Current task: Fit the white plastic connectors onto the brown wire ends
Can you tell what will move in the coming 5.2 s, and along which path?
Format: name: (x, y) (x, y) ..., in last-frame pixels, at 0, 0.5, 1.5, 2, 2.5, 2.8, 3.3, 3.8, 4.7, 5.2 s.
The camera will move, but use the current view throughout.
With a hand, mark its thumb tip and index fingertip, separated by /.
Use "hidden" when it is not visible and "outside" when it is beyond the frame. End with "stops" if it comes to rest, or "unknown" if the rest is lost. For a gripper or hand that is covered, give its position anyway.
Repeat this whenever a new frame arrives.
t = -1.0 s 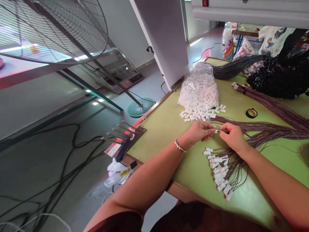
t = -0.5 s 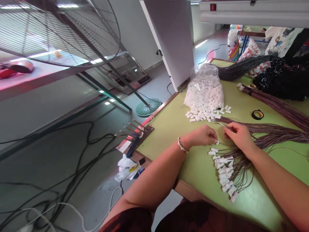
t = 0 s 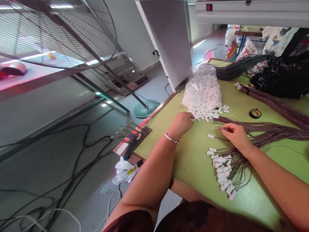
white plastic connector: (192, 119) (196, 124) (215, 128) (218, 132) (219, 133) (220, 133) (220, 132) (221, 130) (215, 126) (217, 128)
left hand: (191, 122)/(194, 121) (199, 122)/(198, 122) (219, 129)/(216, 128) (221, 133)/(217, 131) (222, 134)/(218, 133) (222, 133)/(218, 133) (224, 133)/(218, 132) (222, 132)/(219, 132) (219, 126)/(215, 126) (220, 128)/(216, 128)
right hand: (221, 131)/(220, 132) (223, 132)/(225, 134) (226, 132)/(226, 134) (224, 135)/(224, 136) (224, 135)/(224, 137) (224, 136)/(224, 137) (224, 135)/(224, 136) (225, 132)/(227, 134) (227, 130)/(230, 131) (228, 131)/(229, 134)

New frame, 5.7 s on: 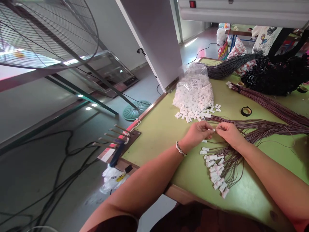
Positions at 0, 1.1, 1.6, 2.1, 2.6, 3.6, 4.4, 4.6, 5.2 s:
white plastic connector: (212, 130) (213, 130) (204, 145) stops
white plastic connector: hidden hidden (189, 119) (190, 118) (212, 128) (210, 128) (214, 130) stops
left hand: (217, 132)/(212, 131) (216, 131)/(211, 131) (195, 124)/(193, 127) (191, 119)/(190, 120) (216, 131)/(213, 131) (210, 125)/(209, 126) (215, 132)/(213, 131) stops
right hand: (216, 131)/(218, 133) (216, 131)/(218, 134) (215, 129)/(214, 127) (215, 129)/(217, 130) (215, 131)/(216, 132) (218, 130)/(220, 133) stops

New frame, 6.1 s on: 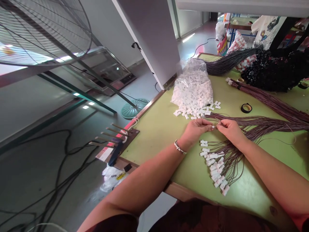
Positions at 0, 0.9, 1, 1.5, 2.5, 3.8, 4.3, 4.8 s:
white plastic connector: (213, 126) (213, 150) (210, 141) stops
white plastic connector: hidden hidden hidden (194, 119) (208, 124) (211, 127) (212, 127) (213, 130)
left hand: (213, 127)/(211, 125) (212, 147)/(213, 146) (206, 139)/(206, 140) (196, 120)/(198, 120) (210, 126)/(211, 122) (212, 128)/(212, 127) (212, 129)/(213, 127) (213, 131)/(215, 130)
right hand: (218, 127)/(220, 131) (217, 123)/(217, 124) (216, 124)/(216, 122) (216, 126)/(217, 129) (218, 127)/(220, 131) (217, 126)/(215, 128) (216, 128)/(216, 130) (216, 129)/(217, 130)

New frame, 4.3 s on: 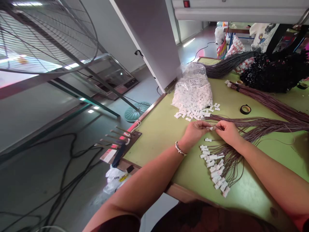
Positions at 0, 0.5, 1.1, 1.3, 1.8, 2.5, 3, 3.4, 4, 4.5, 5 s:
white plastic connector: (211, 128) (212, 131) (206, 135) stops
white plastic connector: hidden hidden (189, 120) (189, 119) (205, 125) (212, 128) (213, 128) (207, 125) (213, 129) (209, 127) (211, 129)
left hand: (211, 130)/(212, 128) (212, 132)/(214, 131) (188, 121)/(192, 120) (189, 120)/(191, 121) (208, 125)/(206, 125) (212, 129)/(211, 129) (214, 129)/(212, 130) (210, 125)/(207, 125) (213, 130)/(213, 131) (211, 125)/(207, 127) (215, 128)/(211, 129)

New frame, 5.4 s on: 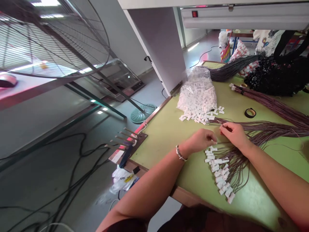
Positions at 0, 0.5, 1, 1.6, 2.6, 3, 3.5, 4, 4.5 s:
white plastic connector: hidden (197, 122) (207, 127) (211, 130) (214, 133) (211, 139) (208, 140) stops
white plastic connector: hidden hidden hidden hidden hidden hidden (183, 119) (193, 127) (208, 129)
left hand: (217, 141)/(215, 141) (197, 124)/(199, 124) (208, 123)/(207, 127) (212, 124)/(211, 131) (215, 134)/(217, 135) (212, 143)/(214, 142) (183, 121)/(183, 118) (193, 128)/(194, 126) (209, 129)/(209, 130)
right hand: (219, 130)/(221, 134) (220, 129)/(220, 130) (220, 130)/(220, 133) (219, 131)/(222, 136) (220, 134)/(221, 138) (218, 133)/(219, 134) (217, 129)/(215, 130) (216, 131)/(215, 131) (219, 131)/(219, 134)

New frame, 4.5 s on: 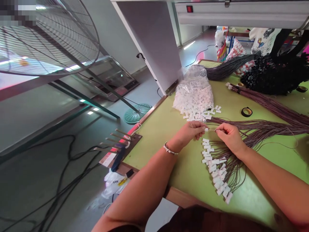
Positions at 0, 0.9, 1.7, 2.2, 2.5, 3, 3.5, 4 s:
white plastic connector: (206, 130) (210, 131) (213, 134) (211, 133) (213, 134) (210, 130) stops
left hand: (207, 129)/(207, 130) (213, 132)/(210, 131) (216, 135)/(212, 135) (214, 134)/(210, 132) (214, 135)/(212, 135) (213, 129)/(209, 131) stops

